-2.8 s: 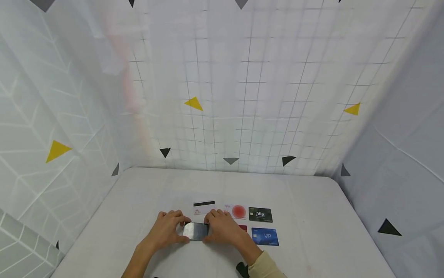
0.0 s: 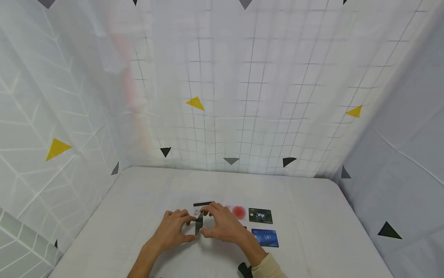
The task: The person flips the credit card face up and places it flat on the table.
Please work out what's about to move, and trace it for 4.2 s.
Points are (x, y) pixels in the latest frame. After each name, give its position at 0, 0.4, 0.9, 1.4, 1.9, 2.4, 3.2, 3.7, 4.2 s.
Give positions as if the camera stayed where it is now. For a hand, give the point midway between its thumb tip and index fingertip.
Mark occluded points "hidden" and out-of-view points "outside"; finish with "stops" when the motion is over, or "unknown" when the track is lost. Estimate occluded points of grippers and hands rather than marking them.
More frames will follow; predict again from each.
right hand: (205, 221) (204, 222) (204, 223) (204, 222) (204, 223) (204, 225) (205, 225) (207, 227) (207, 233)

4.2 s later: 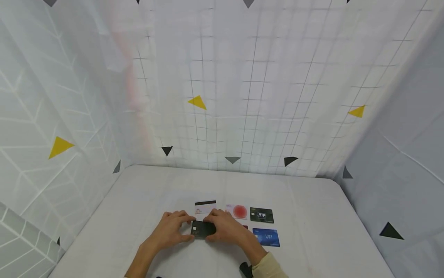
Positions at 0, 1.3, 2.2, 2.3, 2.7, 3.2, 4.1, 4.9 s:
left hand: (199, 229) (199, 231) (199, 231) (200, 229) (200, 216) (200, 208) stops
right hand: (209, 231) (209, 233) (208, 227) (209, 224) (214, 209) (217, 204) (218, 209) (219, 208)

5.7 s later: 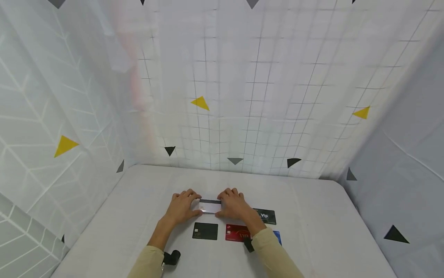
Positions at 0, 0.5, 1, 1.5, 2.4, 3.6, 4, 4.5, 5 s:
right hand: (221, 207) (221, 203) (218, 201) (214, 199) (214, 199) (213, 203) (216, 204) (215, 209) (215, 211)

